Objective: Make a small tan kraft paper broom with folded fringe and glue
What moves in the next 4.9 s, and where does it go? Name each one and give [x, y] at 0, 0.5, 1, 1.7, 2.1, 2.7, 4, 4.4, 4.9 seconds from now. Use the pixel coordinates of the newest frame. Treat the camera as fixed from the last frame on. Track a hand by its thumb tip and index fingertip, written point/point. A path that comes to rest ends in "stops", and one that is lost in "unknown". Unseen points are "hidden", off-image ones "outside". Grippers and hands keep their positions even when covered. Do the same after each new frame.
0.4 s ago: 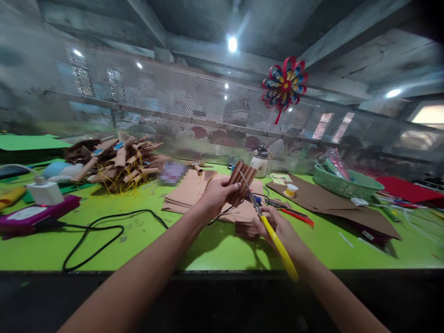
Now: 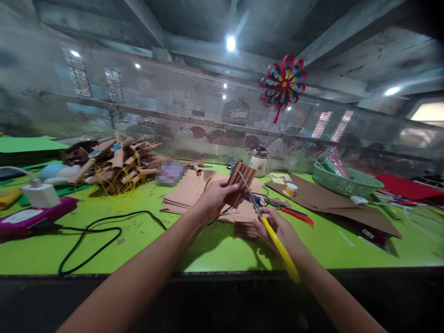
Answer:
pleated kraft paper piece: [239, 184] [240, 186] [240, 187] [246, 191] [246, 190] [249, 195] [245, 199] stops
left hand: [242, 187]/[244, 185] [242, 188]/[245, 186] [242, 189]/[247, 187] [248, 193]/[251, 192] [249, 192]/[252, 192] [252, 197]/[255, 198] [248, 188]/[249, 190] stops

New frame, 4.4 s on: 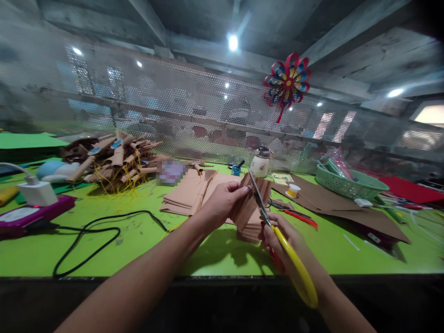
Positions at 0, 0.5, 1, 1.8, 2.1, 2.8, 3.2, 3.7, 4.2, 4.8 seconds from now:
yellow-handled scissors: [277, 236] [277, 236] [276, 239] [277, 239] [277, 240] [281, 242] stops
pleated kraft paper piece: [249, 203] [249, 201] [250, 202] [251, 202] [251, 203] [251, 205] [250, 206] [247, 207] [246, 209] [245, 212]
right hand: [264, 226]/[261, 222] [262, 225]/[260, 222] [261, 229]/[261, 222] [262, 229]/[262, 223] [263, 229]/[262, 224] [264, 229]/[262, 225] [264, 232]/[263, 227] [264, 234]/[263, 229] [264, 236]/[263, 231] [267, 231]/[263, 227]

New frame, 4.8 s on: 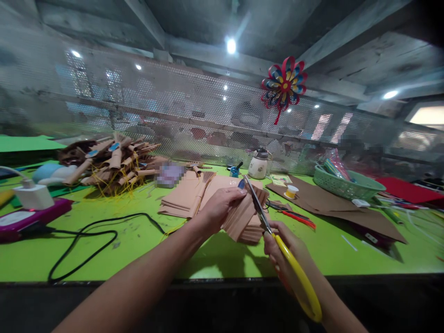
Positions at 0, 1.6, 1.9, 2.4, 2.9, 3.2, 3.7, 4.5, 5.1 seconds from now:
yellow-handled scissors: [280, 246] [307, 216] [317, 230] stops
pleated kraft paper piece: [242, 214] [235, 218] [241, 221] [249, 212] [248, 210] [249, 214] [248, 214] [248, 208] [250, 207]
left hand: [248, 194]/[250, 201] [248, 206]/[249, 207] [255, 211]/[252, 216] [251, 204]/[251, 205] unknown
right hand: [264, 233]/[260, 229] [305, 213]/[305, 207] [247, 202]/[247, 207] [254, 194]/[252, 199] [260, 189]/[258, 198] [250, 198]/[250, 206] [256, 192]/[253, 204] [261, 191]/[262, 200] [257, 194]/[257, 202]

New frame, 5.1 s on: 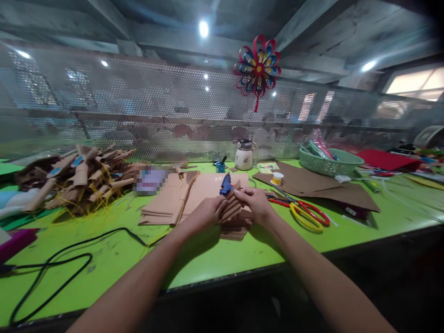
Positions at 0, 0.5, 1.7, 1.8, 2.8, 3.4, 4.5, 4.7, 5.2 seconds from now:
pleated kraft paper piece: [232, 205] [227, 201] [227, 195] [228, 195] [227, 194] [232, 190] [221, 193] [223, 194] [220, 200]
left hand: [229, 205]/[227, 213] [225, 200]/[224, 209] [228, 200]/[230, 207] [228, 200]/[230, 207] [232, 207]/[230, 215] [227, 199]/[231, 208] [212, 190]/[212, 188] [214, 193]/[217, 187] [213, 198]/[216, 197]
right hand: [237, 192]/[238, 199] [229, 202]/[231, 207] [234, 196]/[236, 201] [233, 196]/[236, 202] [233, 196]/[234, 202] [229, 202]/[228, 198] [234, 198]/[232, 195] [235, 197]/[233, 196] [232, 199]/[233, 200]

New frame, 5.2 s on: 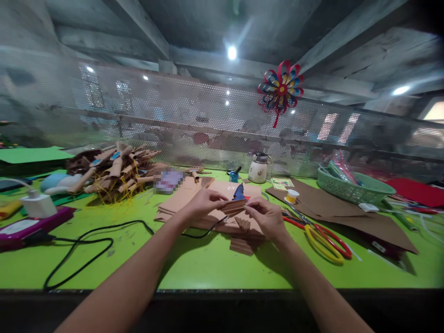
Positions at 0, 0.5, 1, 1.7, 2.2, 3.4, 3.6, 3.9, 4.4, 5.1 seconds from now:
pleated kraft paper piece: [234, 207] [236, 212] [238, 212] [238, 216] [239, 215] [239, 214] [238, 213] [240, 213] [238, 214] [237, 217]
left hand: [227, 204]/[229, 204] [240, 214]/[241, 213] [238, 212]/[242, 211] [238, 215]/[242, 214] [238, 216]/[238, 222] [242, 212]/[238, 216] [243, 213]/[234, 222] [244, 213]/[233, 221] [238, 217]/[234, 222] [236, 216]/[234, 222]
right hand: [246, 208]/[246, 209] [244, 209]/[244, 211] [244, 208]/[245, 210] [242, 209]/[242, 204] [245, 208]/[245, 212] [242, 209]/[244, 214] [243, 209]/[244, 215] [245, 208]/[248, 214] [243, 213]/[240, 214] [242, 214]/[237, 215]

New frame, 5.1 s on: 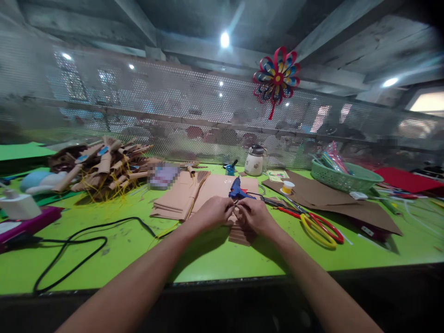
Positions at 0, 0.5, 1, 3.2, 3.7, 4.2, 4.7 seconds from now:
pleated kraft paper piece: [234, 210] [237, 216] [237, 218] [206, 203] stops
pleated kraft paper stack: [240, 236] [240, 236] hidden [242, 242] [243, 235] [245, 233] [244, 206]
left hand: [234, 209]/[232, 215] [235, 212]/[234, 211] [235, 212]/[237, 211] [234, 215]/[240, 215] [241, 244]/[240, 240] [242, 244]/[244, 229] [239, 217]/[246, 214]
right hand: [240, 207]/[235, 208] [239, 206]/[238, 211] [240, 206]/[235, 210] [247, 249]/[250, 239] [255, 240]/[248, 231] [253, 227]/[249, 230] [250, 193]/[246, 189]

